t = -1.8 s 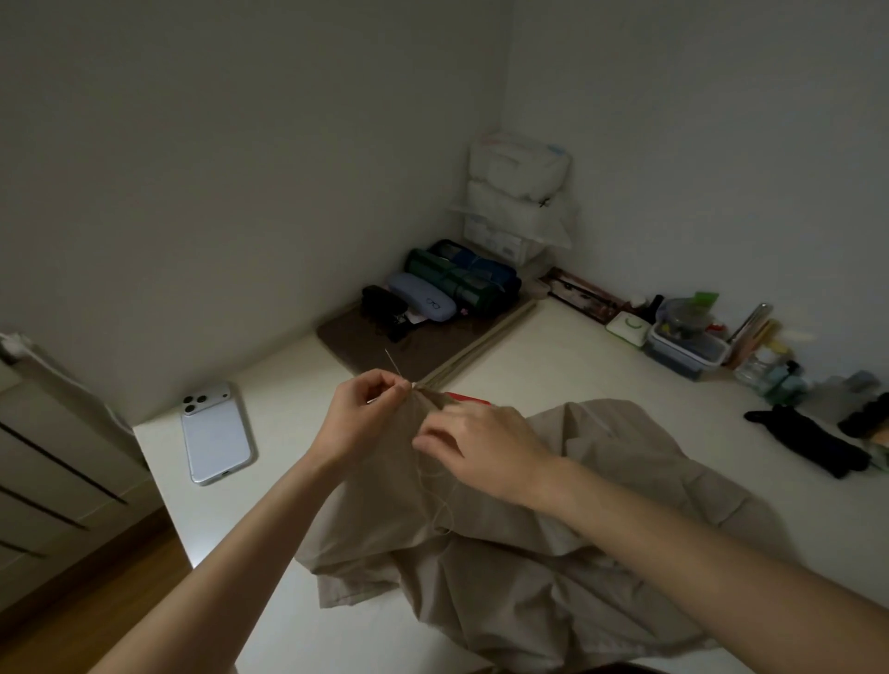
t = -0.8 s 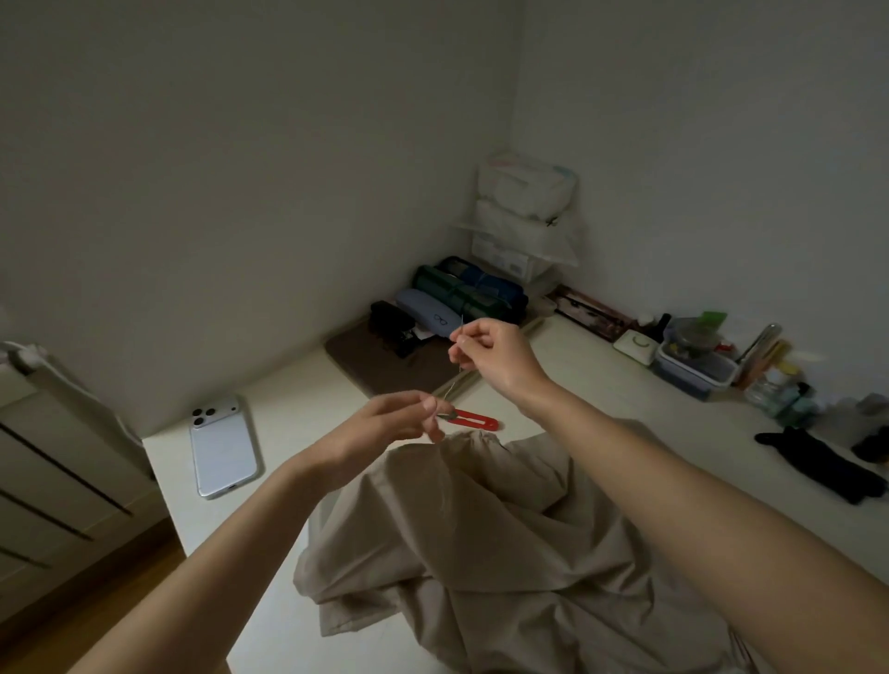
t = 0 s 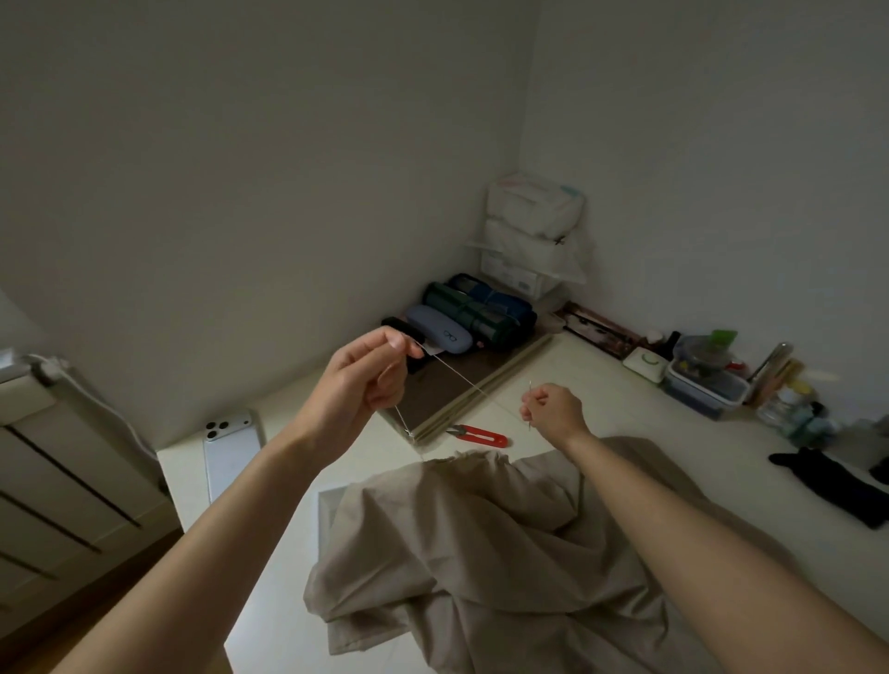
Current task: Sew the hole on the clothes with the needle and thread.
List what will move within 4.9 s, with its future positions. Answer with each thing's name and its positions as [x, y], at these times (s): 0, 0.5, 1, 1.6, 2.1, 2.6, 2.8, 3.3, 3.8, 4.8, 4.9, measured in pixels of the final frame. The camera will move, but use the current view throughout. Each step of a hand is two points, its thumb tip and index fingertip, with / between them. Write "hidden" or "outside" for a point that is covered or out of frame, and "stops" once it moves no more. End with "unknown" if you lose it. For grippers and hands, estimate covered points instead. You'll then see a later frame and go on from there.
beige garment: [535, 563] [535, 563] [535, 563] [535, 563] [542, 575] [555, 581] [558, 581] [562, 578] [560, 582] stops
sewing needle with thread: [531, 399] [476, 355] [476, 343] [479, 340] [468, 372] [445, 424] [458, 420] [486, 416] [489, 421] [480, 426] [469, 433]
left hand: [417, 340]/[421, 357] [417, 342]/[429, 359] [423, 372]/[417, 349] [434, 372]/[439, 397] [420, 463]/[408, 452] [432, 454]/[424, 458] [432, 452]/[416, 438] [438, 449]/[433, 448] [429, 457]/[424, 466] [450, 453]/[446, 464] [442, 448]/[441, 458]
right hand: [531, 394]/[523, 401] [479, 354]/[470, 355] [476, 345]/[466, 349] [492, 327]/[479, 330] [474, 371]/[457, 380] [447, 419]/[436, 436] [463, 414]/[452, 432] [492, 412]/[482, 425] [495, 416]/[486, 432] [485, 425]/[475, 437] [480, 433]/[465, 442]

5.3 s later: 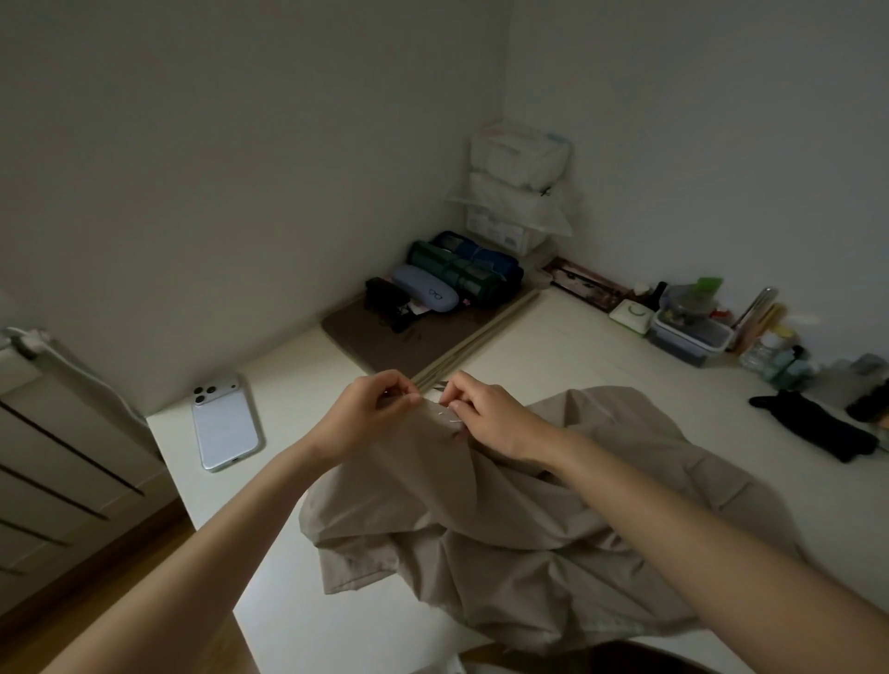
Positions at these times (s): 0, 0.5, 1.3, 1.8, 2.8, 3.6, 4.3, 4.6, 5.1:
sewing needle with thread: [443, 392] [441, 390] [446, 388] [445, 381] [419, 371] [443, 386] [433, 373] [431, 388] [469, 467]
left hand: [418, 394]/[420, 401] [423, 391]/[424, 400] [431, 384]/[436, 405] [420, 379]/[430, 397] [405, 369]/[419, 384] [390, 362]/[399, 374] [413, 360]/[422, 374] [386, 359]/[394, 372] [383, 350]/[392, 363]
right hand: [450, 397]/[442, 402] [445, 398]/[439, 404] [438, 394]/[437, 398] [430, 387]/[428, 385] [418, 383]/[403, 362] [450, 386]/[440, 401] [421, 373]/[430, 376] [423, 391]/[433, 406] [473, 485]/[475, 498]

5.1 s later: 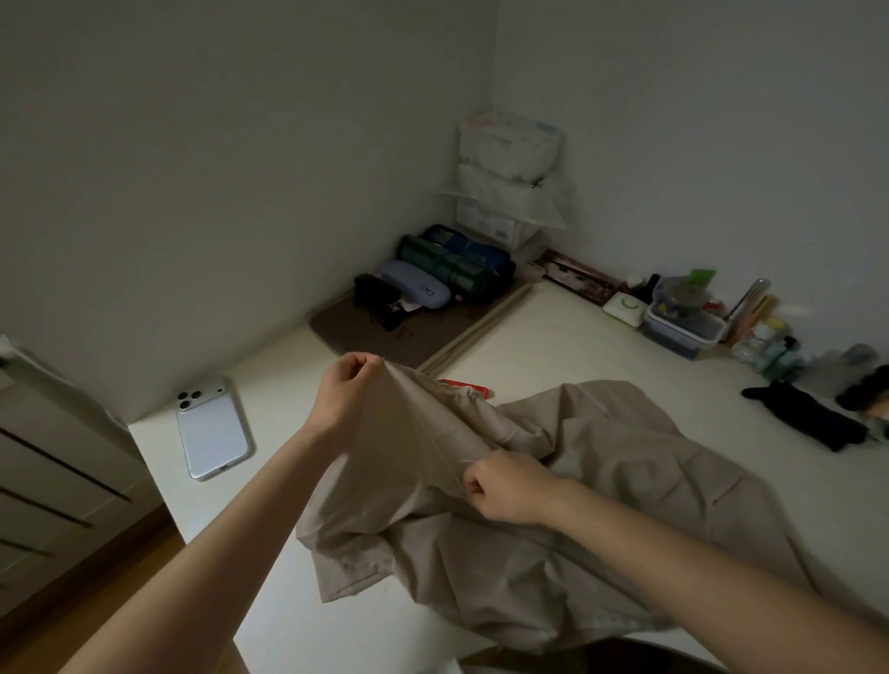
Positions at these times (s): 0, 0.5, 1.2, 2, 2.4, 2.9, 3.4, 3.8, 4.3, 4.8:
sewing needle with thread: [467, 470] [431, 385] [429, 378] [412, 388] [421, 376] [444, 369] [453, 369] [456, 373] [452, 385] [434, 378]
left hand: [376, 352]/[385, 366] [400, 356]/[408, 370] [404, 358]/[412, 369] [394, 357]/[403, 368] [411, 363]/[414, 376] [390, 372]/[390, 388] [390, 390]/[383, 392] [394, 387]/[399, 396] [411, 392]/[410, 401] [397, 377]/[401, 385]
right hand: [471, 488]/[474, 501] [409, 392]/[423, 384] [416, 378]/[423, 380] [404, 383]/[405, 394] [415, 381]/[410, 388] [433, 370]/[440, 384] [443, 366]/[452, 383] [446, 373]/[454, 390] [444, 385]/[451, 403] [441, 377]/[430, 379]

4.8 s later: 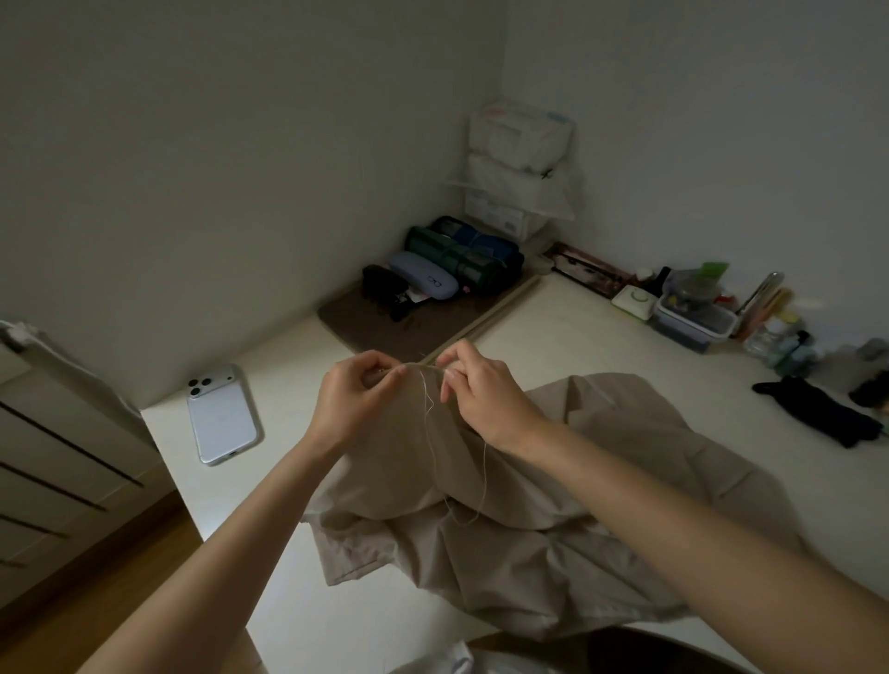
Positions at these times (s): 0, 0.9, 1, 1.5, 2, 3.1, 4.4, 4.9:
beige garment: [539, 500] [538, 497] [538, 496] [537, 497] [534, 500] [537, 509] [506, 474] [506, 474]
sewing needle with thread: [440, 367] [424, 366] [420, 363] [410, 359] [397, 335] [441, 336] [363, 297] [420, 322]
left hand: [403, 365]/[407, 373] [419, 366]/[417, 366] [419, 361]/[418, 361] [412, 360]/[413, 368] [412, 350]/[420, 360] [440, 372]/[447, 378] [361, 305]/[361, 324] [321, 283]/[339, 299]
right hand: [447, 366]/[437, 367] [424, 364]/[427, 374] [422, 359]/[424, 368] [415, 380]/[411, 367] [416, 368]/[418, 378] [433, 343]/[430, 350] [371, 304]/[366, 320] [429, 323]/[421, 335]

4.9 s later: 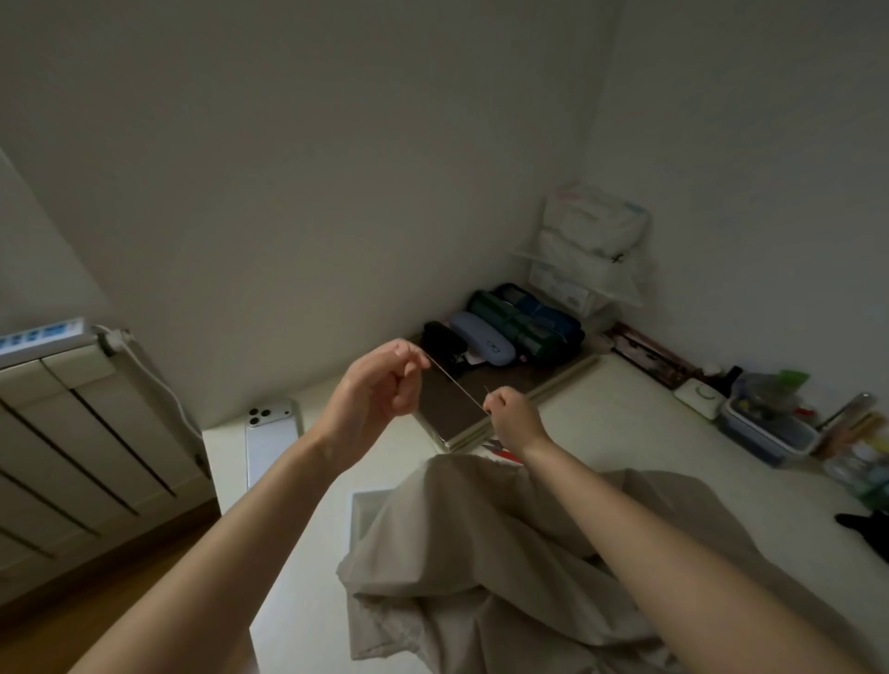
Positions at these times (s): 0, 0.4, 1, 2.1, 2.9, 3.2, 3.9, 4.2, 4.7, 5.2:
beige garment: [569, 580] [569, 580] [581, 578] [587, 606] [582, 603] [580, 603] [590, 618] [596, 622] [601, 627] [589, 625]
sewing needle with thread: [489, 397] [501, 389] [432, 441] [494, 423] [516, 422] [526, 417] [528, 431] [524, 448] [525, 445] [525, 389]
left hand: [410, 354]/[426, 373] [393, 392]/[402, 412] [392, 401]/[404, 412] [406, 358]/[417, 384] [478, 437]/[486, 469] [487, 454]/[482, 496] [471, 495]/[466, 490] [431, 517]/[426, 512] [498, 513]/[493, 508] [537, 435]/[532, 393]
right hand: [492, 394]/[481, 404] [509, 396]/[497, 400] [435, 441]/[427, 447] [498, 423]/[492, 444] [517, 415]/[511, 437] [528, 418]/[522, 432] [526, 434]/[520, 447] [529, 450]/[520, 463] [526, 448]/[518, 461] [525, 387]/[516, 404]

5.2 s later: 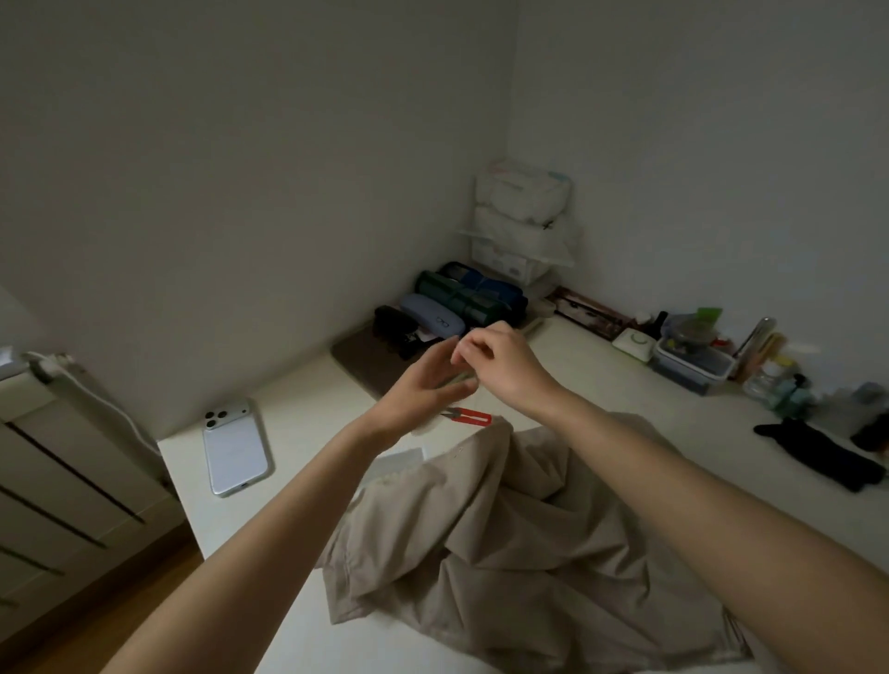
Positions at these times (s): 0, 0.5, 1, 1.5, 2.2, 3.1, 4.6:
beige garment: [539, 545] [539, 545] [539, 545] [538, 531] [538, 532] [558, 529] [582, 535]
sewing needle with thread: [460, 343] [495, 314] [473, 357] [452, 415] [510, 368] [469, 428] [477, 455]
left hand: [475, 383]/[469, 349] [427, 385]/[427, 408] [420, 345]/[426, 359] [421, 336]/[416, 351] [432, 341]/[428, 353] [456, 462]/[457, 452] [446, 492]/[445, 486]
right hand: [460, 342]/[453, 359] [501, 315]/[487, 334] [466, 363]/[475, 370] [443, 421]/[466, 446] [509, 367]/[500, 379] [477, 426]/[464, 434] [480, 453]/[475, 463]

